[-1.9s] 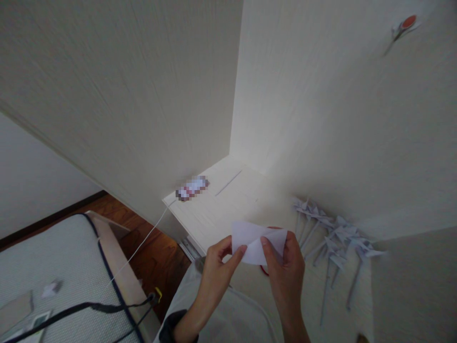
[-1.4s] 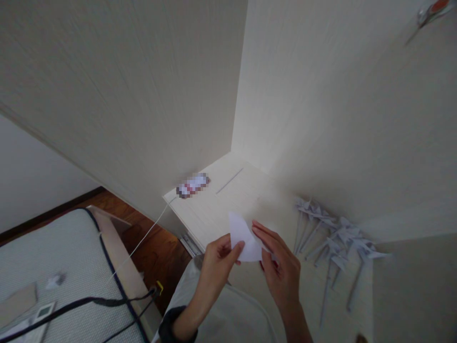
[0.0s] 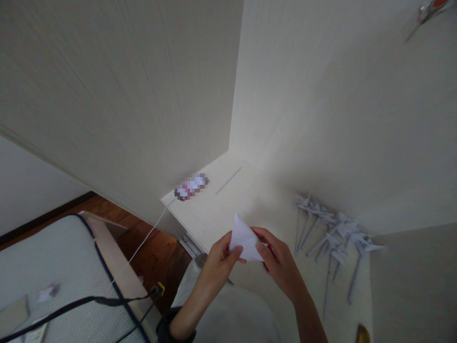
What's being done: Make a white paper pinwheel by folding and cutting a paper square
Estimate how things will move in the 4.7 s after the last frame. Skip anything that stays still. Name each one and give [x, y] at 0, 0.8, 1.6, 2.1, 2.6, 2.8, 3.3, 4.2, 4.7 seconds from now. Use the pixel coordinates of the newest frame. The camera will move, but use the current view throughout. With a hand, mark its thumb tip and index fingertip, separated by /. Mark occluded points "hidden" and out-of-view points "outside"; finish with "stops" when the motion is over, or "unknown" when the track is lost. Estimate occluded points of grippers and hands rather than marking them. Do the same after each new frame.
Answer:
white paper square: [245, 240] [231, 237] [235, 240] [231, 248] [236, 243] [238, 241] [242, 237] [240, 239] [246, 238]
left hand: [250, 246]/[250, 242] [233, 250]/[232, 238] [239, 243]/[237, 244] [236, 244]/[237, 242] [243, 250]/[238, 234] [242, 260]/[240, 236] [233, 250]/[234, 245] [230, 244]/[228, 248] [237, 244]/[230, 249]
right hand: [255, 242]/[248, 231] [236, 242]/[229, 239] [249, 250]/[233, 233] [239, 252]/[232, 230] [243, 245]/[238, 234] [245, 241]/[239, 238] [249, 241]/[244, 235] [245, 247]/[241, 236] [238, 248]/[241, 240]

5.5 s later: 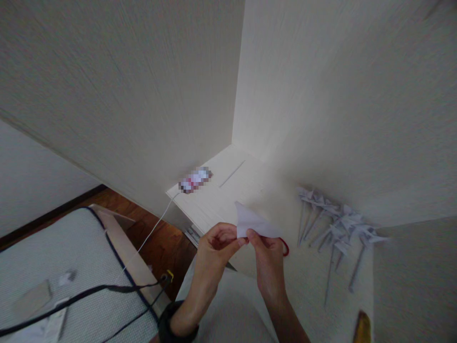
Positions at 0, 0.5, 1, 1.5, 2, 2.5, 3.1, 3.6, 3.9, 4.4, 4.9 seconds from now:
white paper square: [253, 222] [255, 222] [254, 225] [256, 223] [258, 221] [257, 222] [258, 222] [259, 223] [261, 224] stops
left hand: [249, 238]/[240, 234] [250, 239]/[243, 236] [248, 236]/[241, 239] [249, 239]/[242, 237] [251, 240]/[245, 240] [249, 238]/[246, 243] [250, 243]/[246, 244] [250, 243]/[248, 248] stops
right hand: [247, 228]/[244, 232] [249, 227]/[246, 238] [247, 230]/[247, 235] [247, 230]/[245, 235] [251, 228]/[249, 238] [250, 228]/[249, 241] [251, 229]/[248, 240] [253, 231]/[251, 244] [252, 233]/[251, 239] [252, 234]/[253, 237] [253, 237]/[254, 243]

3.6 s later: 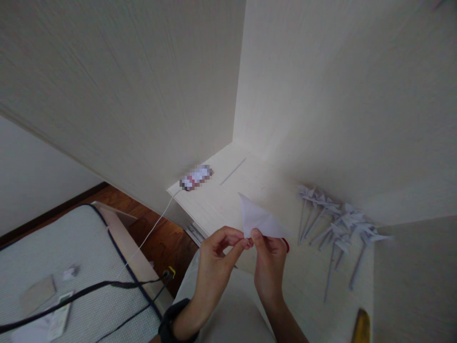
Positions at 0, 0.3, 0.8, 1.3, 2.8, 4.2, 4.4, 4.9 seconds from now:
right hand: [252, 228]/[250, 241] [252, 229]/[251, 235] [252, 230]/[252, 234] [252, 233]/[253, 240] [254, 230]/[253, 234] [250, 229]/[252, 234] [257, 221]/[256, 223] [263, 219]/[260, 219]

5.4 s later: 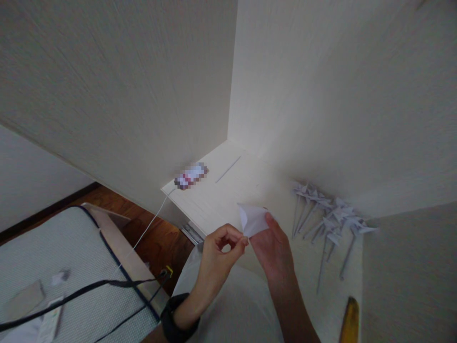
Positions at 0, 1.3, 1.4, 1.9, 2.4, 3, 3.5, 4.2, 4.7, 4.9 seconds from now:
white paper square: [253, 220] [255, 234] [255, 233] [253, 230] [250, 229] [249, 227] [250, 227] [245, 222] [242, 217] [242, 217]
left hand: [246, 237]/[244, 245] [240, 243]/[236, 248] [240, 242]/[235, 248] [238, 240]/[233, 246] [235, 238]/[229, 244] [234, 237]/[228, 244] [233, 238]/[227, 246] [231, 234]/[225, 240] stops
right hand: [265, 213]/[259, 217] [267, 228]/[271, 239] [268, 227]/[272, 239] [267, 229]/[270, 236] [267, 231]/[269, 236] stops

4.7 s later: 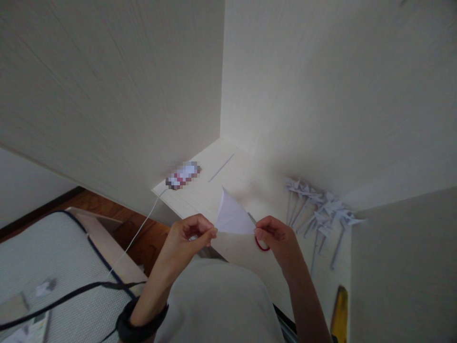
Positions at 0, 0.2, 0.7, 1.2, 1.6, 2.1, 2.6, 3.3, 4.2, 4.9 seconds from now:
white paper square: [232, 216] [232, 216] [240, 225] [246, 229] [247, 238] [246, 239] [244, 235] [243, 230] [244, 227] [238, 221]
left hand: [218, 231]/[212, 239] [219, 231]/[211, 238] [226, 238]/[220, 245] [221, 233]/[223, 239] [218, 239]/[228, 238] [221, 227]/[224, 230] [225, 231]/[223, 242] [226, 233]/[223, 238] [226, 232]/[222, 238] [222, 228]/[217, 234]
right hand: [254, 229]/[256, 233] [255, 230]/[256, 235] [251, 223]/[249, 222] [259, 217]/[251, 222] [250, 225]/[254, 227] [253, 228]/[264, 229] [256, 228]/[263, 232] [253, 227]/[257, 218] [254, 221]/[255, 230] [251, 221]/[252, 228]

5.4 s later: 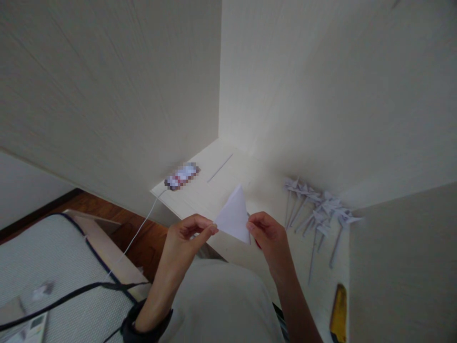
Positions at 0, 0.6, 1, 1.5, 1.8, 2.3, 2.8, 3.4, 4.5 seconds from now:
white paper square: [234, 217] [232, 214] [232, 215] [230, 212] [229, 211] [228, 211] [225, 207] [237, 219] [244, 234]
left hand: [217, 226]/[214, 232] [215, 224]/[212, 230] [215, 225]/[212, 229] [213, 223]/[211, 228] [211, 223]/[210, 228] [210, 222]/[209, 227] [209, 221]/[208, 224] [219, 227]/[217, 233] [226, 234]/[222, 243]
right hand: [248, 224]/[248, 227] [245, 225]/[247, 227] [247, 223]/[248, 228] [245, 224]/[247, 228] [245, 224]/[246, 226] [245, 225]/[247, 229] [245, 226]/[247, 228] [248, 218]/[243, 217] [248, 212]/[257, 229]

